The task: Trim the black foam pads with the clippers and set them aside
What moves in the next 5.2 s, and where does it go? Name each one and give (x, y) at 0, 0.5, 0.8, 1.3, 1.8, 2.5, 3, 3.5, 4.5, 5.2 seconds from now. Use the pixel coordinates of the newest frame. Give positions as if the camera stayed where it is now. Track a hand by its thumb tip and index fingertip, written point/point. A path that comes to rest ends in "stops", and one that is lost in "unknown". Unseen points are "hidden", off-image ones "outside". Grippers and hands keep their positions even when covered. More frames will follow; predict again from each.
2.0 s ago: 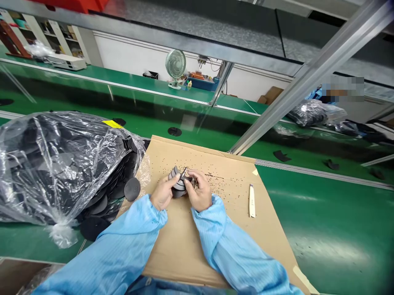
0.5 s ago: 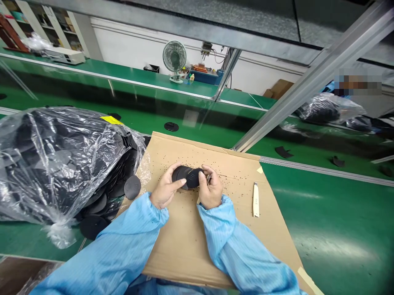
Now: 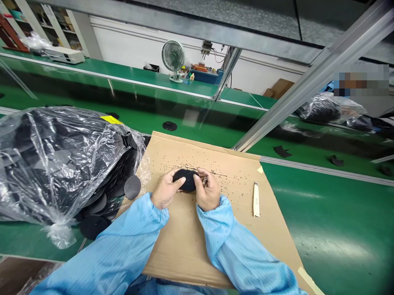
metal clippers with cream handle: (204, 180) (201, 183) (199, 185) (197, 188) (194, 189) (210, 210) (208, 209) (206, 204) (191, 181) (190, 181)
black foam pad stack: (186, 180) (186, 179) (186, 180) (182, 179) (183, 181) (181, 181) (185, 187) (182, 177) (175, 172) (175, 172)
left hand: (188, 178)/(185, 171) (188, 181)/(187, 175) (190, 183)/(189, 179) (183, 174)/(185, 175) (183, 177)/(188, 178) (183, 183)/(175, 181) (180, 187)/(180, 186) (184, 180)/(179, 173) (174, 169)/(173, 171) (178, 169)/(174, 169)
right hand: (197, 176)/(198, 170) (188, 182)/(189, 180) (189, 182)/(193, 185) (188, 184)/(183, 178) (189, 185)/(181, 182) (195, 178)/(187, 175) (194, 178)/(191, 179) (199, 173)/(198, 169) (188, 183)/(190, 166) (195, 186)/(189, 170)

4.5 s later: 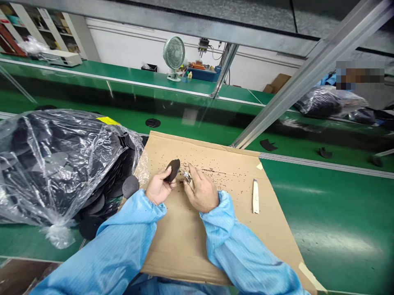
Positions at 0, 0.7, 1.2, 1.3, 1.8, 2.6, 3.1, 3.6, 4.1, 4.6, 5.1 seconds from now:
metal clippers with cream handle: (189, 179) (188, 180) (190, 179) (189, 179) (189, 180) (188, 180) (182, 184) (184, 188) (186, 185) (199, 178) (203, 173)
black foam pad stack: (172, 170) (173, 171) (173, 170) (173, 170) (173, 170) (172, 170) (168, 177) (170, 180) (169, 177) (156, 177) (180, 174)
left hand: (172, 168)/(171, 170) (175, 168)/(172, 167) (174, 168)/(170, 169) (174, 168)/(170, 170) (174, 168)/(171, 169) (171, 166)/(172, 166) (172, 167)/(175, 165) (175, 169)/(176, 167) (173, 169)/(176, 168) (167, 165)/(169, 175) (181, 171)/(178, 168)
right hand: (186, 181)/(188, 164) (193, 185)/(187, 168) (189, 182)/(187, 167) (189, 183)/(187, 167) (192, 185)/(185, 169) (184, 182)/(184, 170) (180, 189)/(177, 177) (182, 192)/(177, 183) (181, 189)/(176, 183) (198, 172)/(196, 171) (190, 176)/(194, 170)

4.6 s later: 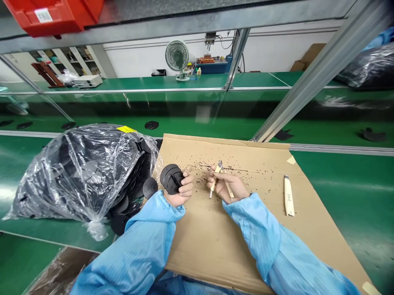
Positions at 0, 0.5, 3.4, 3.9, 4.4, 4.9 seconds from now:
metal clippers with cream handle: (215, 178) (220, 172) (220, 168) (206, 175) (203, 176) (201, 175)
black foam pad stack: (172, 179) (194, 175) (168, 126) stops
curved black foam pad: hidden hidden (200, 162) (184, 170) stops
left hand: (182, 167)/(185, 176) (195, 171)/(193, 168) (193, 170)/(192, 165) (185, 167)/(183, 168) (185, 167)/(184, 162) (185, 166)/(183, 165)
right hand: (213, 171)/(212, 170) (206, 176)/(209, 170) (204, 169)/(207, 163) (203, 174)/(200, 167) (202, 176)/(197, 169) (204, 176)/(198, 170)

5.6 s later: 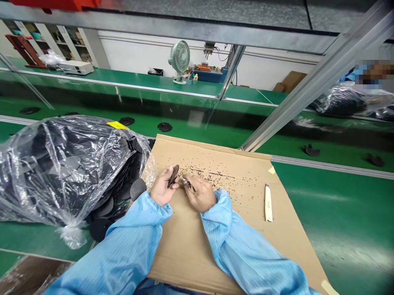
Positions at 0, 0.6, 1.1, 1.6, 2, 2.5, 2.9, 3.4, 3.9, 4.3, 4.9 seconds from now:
metal clippers with cream handle: (188, 184) (186, 188) (185, 190) (187, 189) (219, 181) (132, 188) (145, 184) (199, 176) (197, 176) (199, 174) (193, 181)
curved black foam pad: (173, 175) (176, 179) (176, 182) (174, 180) (175, 170) (166, 169) (170, 170) (176, 171) (178, 173) (177, 174) (175, 176)
round black foam pad: (138, 189) (138, 189) (138, 189) (138, 189) (138, 189) (135, 193) (138, 184) (180, 175) (179, 176) stops
left hand: (174, 167)/(175, 165) (178, 169)/(178, 169) (180, 170)/(178, 170) (178, 171)/(180, 170) (182, 172)/(181, 170) (166, 159)/(171, 158) unknown
right hand: (187, 185)/(182, 178) (184, 188)/(178, 183) (187, 191)/(178, 187) (183, 190)/(179, 191) (208, 167)/(207, 166) (142, 189)/(128, 191) (145, 183)/(141, 182) (190, 173)/(193, 172) (187, 173)/(191, 171) (185, 174)/(191, 172) (186, 178)/(182, 173)

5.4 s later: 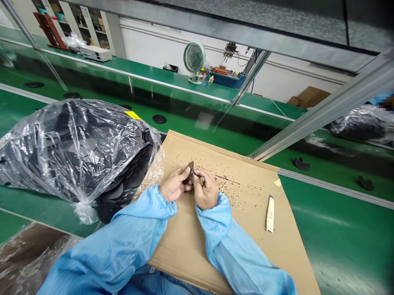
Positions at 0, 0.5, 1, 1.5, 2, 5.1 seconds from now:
metal clippers with cream handle: (202, 181) (213, 160) (199, 138) (120, 193) (184, 181) hidden
curved black foam pad: (189, 172) (197, 158) (196, 146) (196, 134) stops
round black foam pad: (188, 174) (197, 160) (197, 147) (196, 134) stops
round black foam pad: hidden hidden hidden (109, 197) (166, 169) (180, 182)
left hand: (191, 168)/(191, 169) (190, 166)/(186, 162) (203, 182)/(200, 178) (150, 162)/(159, 163) unknown
right hand: (196, 176)/(193, 172) (203, 158)/(203, 157) (196, 139)/(194, 135) (116, 191)/(119, 191) (176, 176)/(172, 176) unknown

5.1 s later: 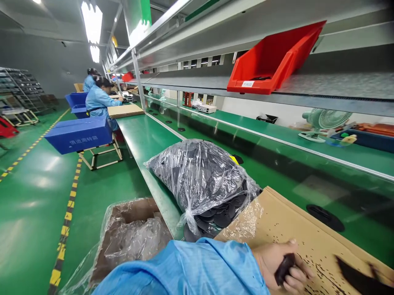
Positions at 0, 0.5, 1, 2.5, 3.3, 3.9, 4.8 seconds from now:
round black foam pad: (284, 269) (280, 269) (276, 270) (288, 283) (291, 288) (286, 288) (282, 283)
curved black foam pad: hidden hidden (300, 247) (310, 261) (322, 273) (338, 292) (302, 289)

